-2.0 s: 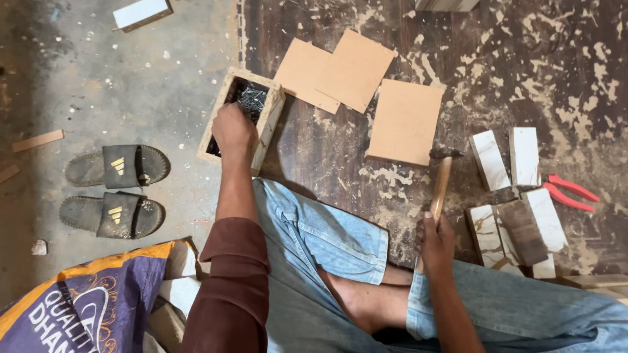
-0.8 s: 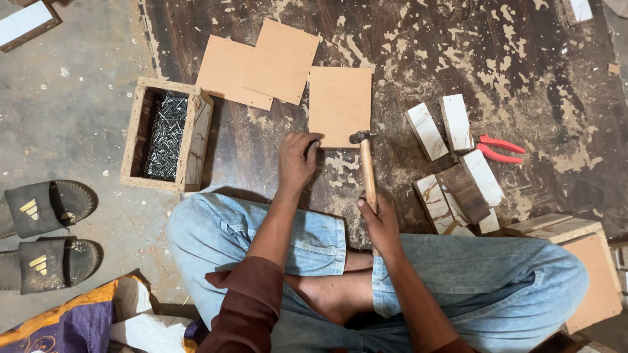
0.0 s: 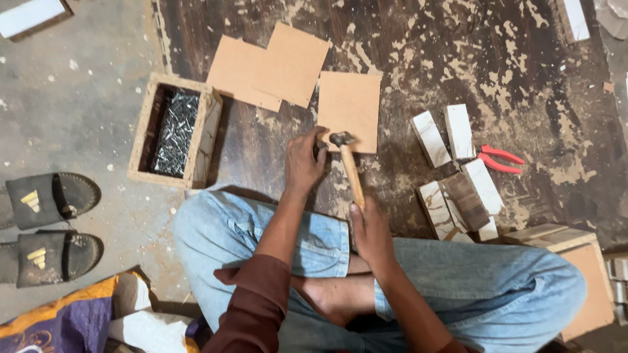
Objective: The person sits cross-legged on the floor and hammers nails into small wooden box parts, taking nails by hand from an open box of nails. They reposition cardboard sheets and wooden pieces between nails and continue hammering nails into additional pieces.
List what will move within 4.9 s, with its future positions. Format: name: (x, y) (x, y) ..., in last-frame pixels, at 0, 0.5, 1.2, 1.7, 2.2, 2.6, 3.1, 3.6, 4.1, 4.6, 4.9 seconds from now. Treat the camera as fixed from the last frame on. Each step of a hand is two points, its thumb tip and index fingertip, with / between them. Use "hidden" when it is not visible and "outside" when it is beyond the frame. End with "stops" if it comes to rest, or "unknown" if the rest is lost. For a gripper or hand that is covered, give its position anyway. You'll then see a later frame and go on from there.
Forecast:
wooden-handled hammer: (352, 175) (359, 178) (365, 172) (360, 168) (404, 151) (410, 145) stops
tan rectangular board: (349, 111) (348, 111) (352, 110) (354, 113) (358, 119) (383, 198) (429, 126) (396, 130) (354, 127) (353, 125) (350, 123)
white marble-patterned wood strip: hidden hidden hidden (342, 80) (342, 80) (342, 80) (368, 93) (362, 156) (369, 161) (378, 166) (373, 168)
left hand: (325, 149)/(323, 128) (317, 150)/(319, 144) (318, 149)/(320, 143) (318, 148)/(313, 140) (331, 145)/(319, 132) (349, 174)/(354, 168) (319, 105)/(322, 96) (311, 160)/(319, 149) (326, 164)/(323, 149) (324, 163)/(330, 146) (321, 164)/(332, 148)
right hand: (353, 205)/(358, 206) (361, 208)/(362, 210) (364, 204)/(367, 199) (363, 200)/(367, 197) (396, 179)/(405, 174) (412, 176)/(419, 160) (451, 160)/(448, 149) (425, 159)/(422, 148) (373, 156)/(375, 139) (379, 168)/(377, 150) (380, 163)/(377, 150)

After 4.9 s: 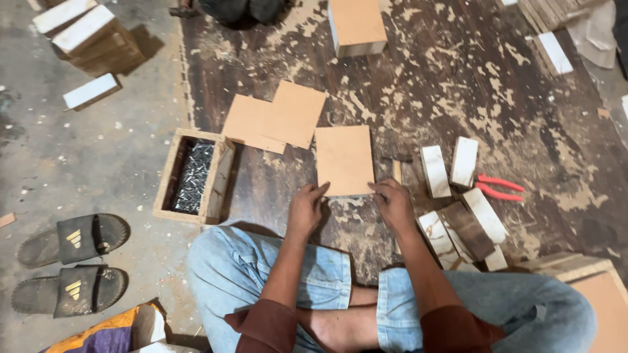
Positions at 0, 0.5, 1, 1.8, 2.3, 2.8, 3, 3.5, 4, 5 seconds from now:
open wooden box of nails: (194, 176) (194, 176) (194, 176) (220, 175) stops
left hand: (319, 198)/(328, 183) (320, 194)/(325, 187) (244, 167)/(240, 163) (224, 174)/(221, 174) (227, 171)/(222, 171) (222, 172)/(222, 166) (225, 173)/(223, 167) (223, 180)/(220, 177) (217, 180)/(214, 168) (334, 174)/(338, 166)

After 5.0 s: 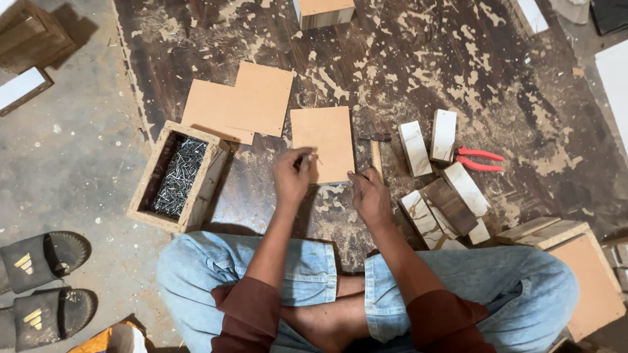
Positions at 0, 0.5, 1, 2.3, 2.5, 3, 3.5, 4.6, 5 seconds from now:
wooden-handled hammer: (377, 160) (377, 160) (378, 170) (371, 203) (371, 208) (371, 207) (373, 202) (337, 205) (330, 210)
left hand: (308, 157)/(311, 148) (342, 180)/(350, 173) (348, 180)/(350, 174) (340, 184)/(346, 149) (342, 184)/(345, 147) (341, 185)/(347, 149) (324, 151)/(323, 145) (305, 183)/(302, 163) (304, 184)/(300, 160)
right hand: (355, 181)/(350, 173) (357, 181)/(354, 177) (375, 186)/(391, 169) (372, 234)/(373, 235) (369, 233)/(373, 237) (369, 232)/(374, 232) (367, 225)/(363, 233) (352, 239)/(355, 239) (346, 239)/(353, 239)

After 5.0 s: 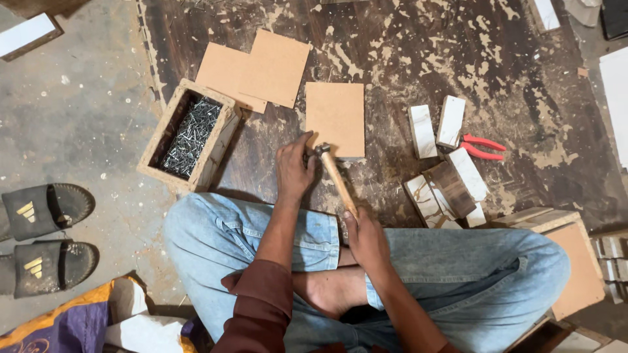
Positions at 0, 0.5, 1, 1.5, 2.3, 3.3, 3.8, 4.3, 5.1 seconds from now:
wooden-handled hammer: (338, 181) (357, 174) (344, 176) (344, 180) (379, 151) stops
tan rectangular board: (336, 120) (335, 118) (336, 119) (336, 118) (340, 121) (325, 161) hidden hidden hidden
white marble-patterned wood strip: hidden (335, 158) (336, 159) (337, 159) (346, 159) (336, 138) (330, 141) (330, 143) (332, 148)
dark brown wood piece: (450, 189) (450, 189) (450, 189) (450, 189) (450, 189) (357, 156) (378, 146) (444, 137) (356, 160)
left hand: (312, 157)/(310, 132) (305, 157)/(306, 152) (303, 156)/(306, 154) (304, 155)/(306, 153) (318, 160)/(321, 148) (302, 130)/(294, 118) (352, 158)/(356, 121) (352, 161)/(356, 122) (351, 166)/(358, 128)
right hand: (350, 213)/(355, 214) (356, 214)/(360, 209) (353, 211)/(355, 211) (348, 211)/(354, 211) (378, 181)/(385, 175) (356, 164)/(365, 128) (366, 156)/(382, 126) (424, 145)/(436, 123) (337, 166)/(348, 144)

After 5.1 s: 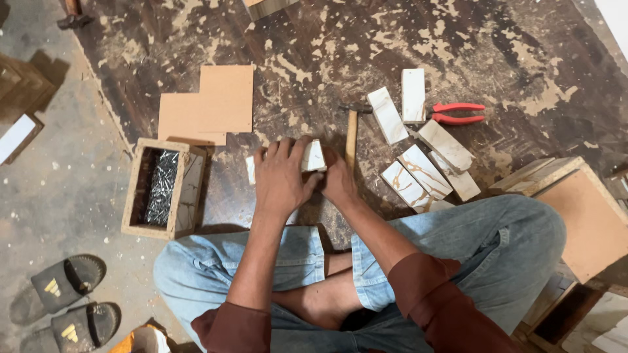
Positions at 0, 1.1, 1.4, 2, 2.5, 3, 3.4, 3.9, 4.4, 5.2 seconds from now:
left hand: (313, 174)/(306, 135) (318, 179)/(305, 144) (317, 181)/(304, 145) (316, 182)/(304, 147) (314, 183)/(302, 147) (317, 180)/(306, 146) (321, 179)/(310, 141) (170, 191)/(166, 187) (157, 175)/(152, 168) (316, 155)/(316, 148)
right hand: (312, 172)/(316, 148) (319, 176)/(316, 147) (321, 179)/(317, 152) (306, 182)/(318, 147) (308, 177)/(312, 149) (319, 173)/(317, 141) (331, 173)/(322, 156) (334, 171)/(329, 153) (332, 172)/(326, 155) (334, 177)/(325, 154)

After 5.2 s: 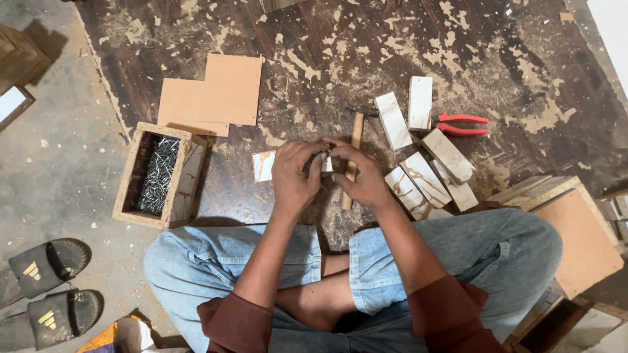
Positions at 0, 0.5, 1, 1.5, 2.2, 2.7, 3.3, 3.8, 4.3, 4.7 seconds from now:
wooden-handled hammer: (354, 149) (362, 140) (366, 188) (373, 185) (363, 186) (338, 114) (325, 118) (330, 117) (376, 183) (457, 188)
left hand: (322, 155)/(323, 147) (325, 158)/(326, 142) (328, 158)/(325, 131) (329, 159)/(323, 129) (329, 157)/(323, 126) (325, 161)/(318, 129) (323, 178)/(318, 139) (324, 174)/(315, 137) (329, 171)/(319, 131) (333, 170)/(322, 136)
right hand: (336, 177)/(330, 154) (355, 156)/(359, 137) (376, 237)/(386, 199) (383, 240)/(392, 203) (376, 240)/(383, 202) (331, 175)/(339, 156) (318, 179)/(323, 149) (316, 175)/(323, 143) (392, 239)/(402, 202) (433, 246)/(437, 231)

